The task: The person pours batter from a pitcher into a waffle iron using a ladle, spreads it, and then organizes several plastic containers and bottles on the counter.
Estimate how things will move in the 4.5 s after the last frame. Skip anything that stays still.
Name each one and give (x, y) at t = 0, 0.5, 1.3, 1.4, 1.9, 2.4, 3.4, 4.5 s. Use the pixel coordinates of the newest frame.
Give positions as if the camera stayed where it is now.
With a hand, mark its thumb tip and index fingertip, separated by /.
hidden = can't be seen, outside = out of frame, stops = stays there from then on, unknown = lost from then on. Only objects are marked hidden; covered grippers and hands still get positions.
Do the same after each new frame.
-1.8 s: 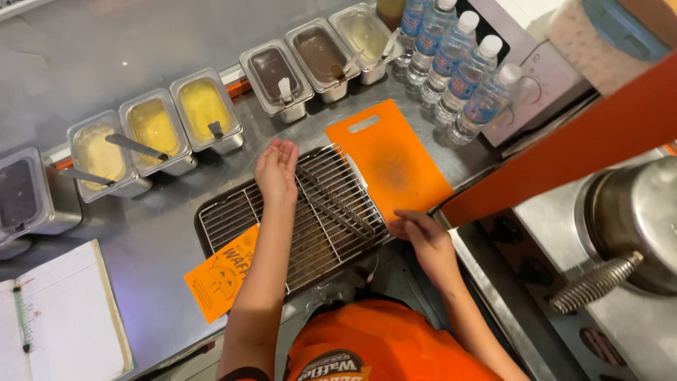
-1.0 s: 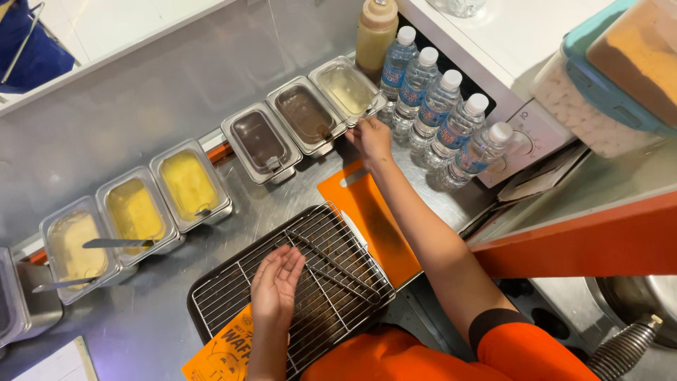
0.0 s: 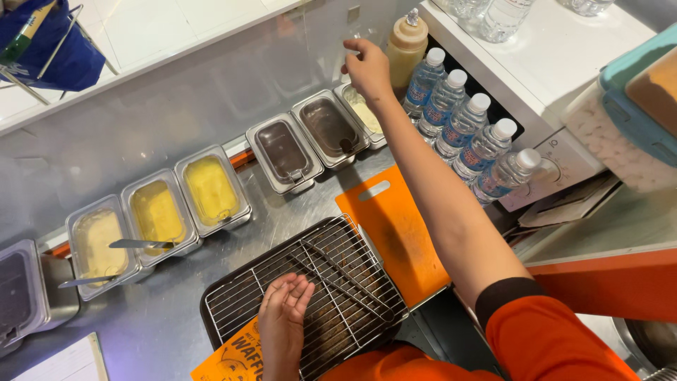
clear plastic pan lid: (341, 58) (328, 63) (359, 49) stops
clear container of light brown powder: (656, 93) (656, 93) (656, 93) (656, 93) outside (535, 171) (451, 298) (422, 305)
clear container of dark cookie crumbs: hidden hidden hidden hidden hidden outside outside (475, 157)
square snap-on lid with label: hidden hidden hidden hidden hidden outside outside (487, 139)
left hand: (284, 284)/(291, 275) (297, 281)/(305, 273) (388, 197)/(400, 196) (474, 133)/(484, 145) outside (480, 120)/(484, 85) outside (404, 135)/(412, 132)
right hand: (351, 56)/(347, 41) (345, 84)/(332, 54) (557, 154)/(613, 130) (609, 178)/(676, 156) (668, 190)/outside (621, 223)/(584, 181) (460, 301)/(457, 286) (476, 315)/(458, 296)

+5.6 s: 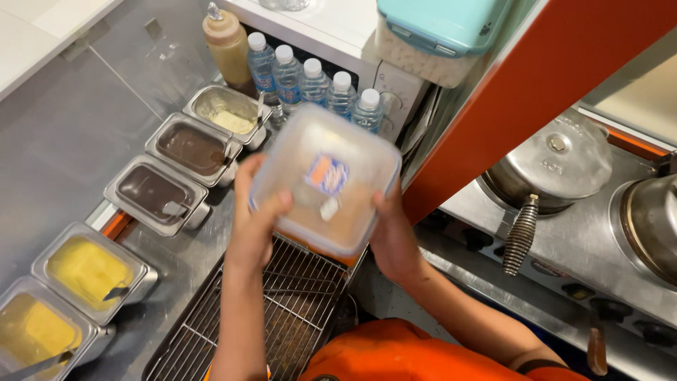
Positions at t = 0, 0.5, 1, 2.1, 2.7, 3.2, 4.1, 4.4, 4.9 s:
baking tray with wire rack: (254, 317) (254, 317) (254, 317) (204, 342) (218, 347) (222, 341) (223, 346) (224, 345) (230, 339)
small black-handled knife: hidden hidden hidden hidden (248, 254) (261, 260) (280, 261) (285, 256) (288, 243)
right hand: (376, 194)/(370, 163) (362, 236)/(369, 192) (341, 235)/(347, 201) (287, 273)/(274, 254) (303, 249)/(295, 234) (306, 252)/(303, 225) (313, 258)/(304, 238) (315, 258)/(306, 239) (319, 259)/(312, 237)

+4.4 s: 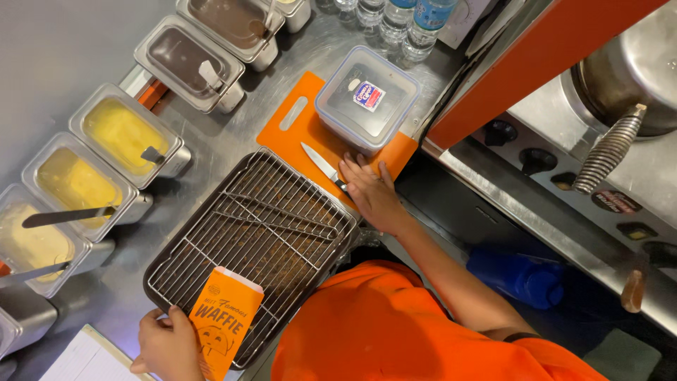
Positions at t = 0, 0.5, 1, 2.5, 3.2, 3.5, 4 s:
clear container of dark cookie crumbs: (365, 101) (365, 101) (365, 101) (365, 101) (371, 94) (392, 81) (401, 86)
square snap-on lid with label: (367, 95) (367, 95) (367, 95) (367, 95) (371, 89) (392, 77) (401, 79)
baking tray with wire rack: (252, 256) (260, 251) (260, 251) (263, 236) (255, 242) stops
small black-handled knife: (328, 170) (332, 156) (332, 156) (332, 156) (332, 156) (332, 156) hidden
small water bottle: (428, 23) (428, 23) (428, 23) (428, 23) (428, 23) (428, 23) (430, 2)
left hand: (174, 309)/(164, 315) (196, 268)/(168, 263) (305, 134)/(291, 115) (193, 284)/(177, 299) (335, 81)/(323, 74) (350, 72)/(343, 64) outside
right hand: (351, 183)/(343, 162) (355, 185)/(349, 161) (383, 195)/(377, 168) (360, 194)/(351, 170) (360, 195)/(351, 175) stops

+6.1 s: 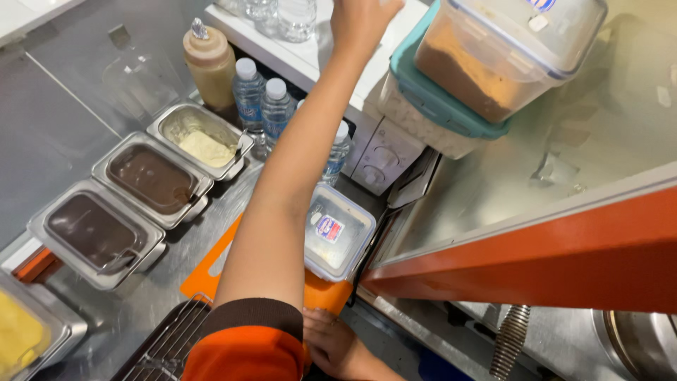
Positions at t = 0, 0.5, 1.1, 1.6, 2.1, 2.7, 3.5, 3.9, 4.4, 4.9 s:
clear container of dark cookie crumbs: (333, 233) (333, 233) (333, 233) (333, 233) (333, 233) (302, 288) (295, 276) (294, 276) (302, 283) (312, 324)
square snap-on lid with label: (332, 230) (332, 230) (332, 230) (332, 230) (332, 230) (301, 286) (297, 270) (295, 267) (131, 380) (196, 361)
small water bottle: (370, 8) outside outside outside (366, 44) (366, 44) hidden hidden hidden hidden
left hand: (392, 15)/outside (400, 3)/outside (389, 16)/outside (394, 18)/outside (309, 191)/(296, 193) (277, 253)/(262, 254) (287, 320)/(252, 302) (281, 316)/(269, 311) outside outside
right hand: (311, 344)/(301, 332) (307, 333)/(298, 317) (304, 282)/(302, 251) (297, 277)/(302, 241) (308, 279)/(319, 247) (331, 296)/(351, 264) (316, 249)/(323, 230) (313, 234)/(335, 219) (327, 308)/(357, 272) (346, 345)/(352, 304)

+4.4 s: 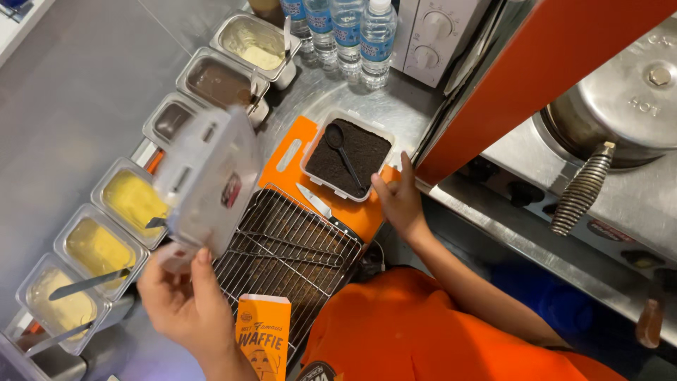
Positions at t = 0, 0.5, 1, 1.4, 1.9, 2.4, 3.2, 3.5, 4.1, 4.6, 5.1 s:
clear container of dark cookie crumbs: (348, 157) (360, 191) (395, 245) (384, 212) (387, 115) (396, 109) (405, 115) stops
square snap-on lid with label: (212, 185) (259, 187) (397, 128) (397, 126) hidden hidden hidden hidden hidden hidden hidden
left hand: (201, 251)/(174, 248) (241, 227)/(237, 213) (374, 161)/(381, 151) (354, 147)/(358, 134) (338, 111)/(339, 100) (350, 110)/(349, 101) (349, 111)/(351, 107) (335, 165)/(333, 155) (317, 247)/(317, 239) (289, 318)/(289, 307) outside
right hand: (373, 175)/(402, 146) (394, 209)/(398, 177) (432, 262)/(433, 225) (423, 236)/(423, 198) (402, 145)/(436, 119) (376, 191)/(406, 153) (373, 205)/(379, 173) (372, 221)/(371, 188) (361, 232)/(365, 192) (366, 231)/(366, 200) (325, 368)/(310, 354)

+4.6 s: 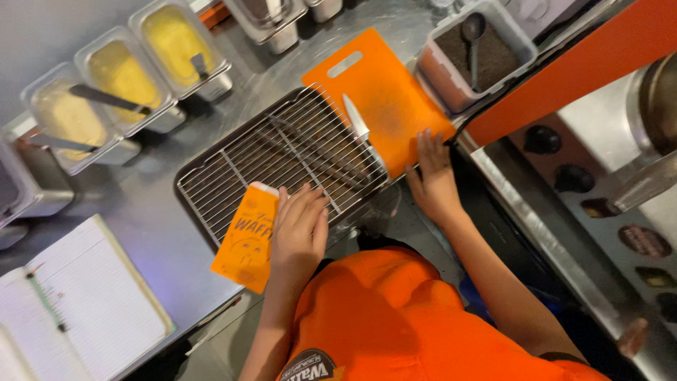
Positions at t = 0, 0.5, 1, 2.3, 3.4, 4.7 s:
left hand: (323, 211)/(326, 201) (218, 287)/(204, 284) (184, 250)/(180, 250) (250, 330)/(221, 334) outside (393, 369)/(462, 357)
right hand: (408, 168)/(421, 136) (330, 278)/(323, 259) (328, 336)/(323, 315) (255, 367)/(235, 345) outside/(395, 333) outside

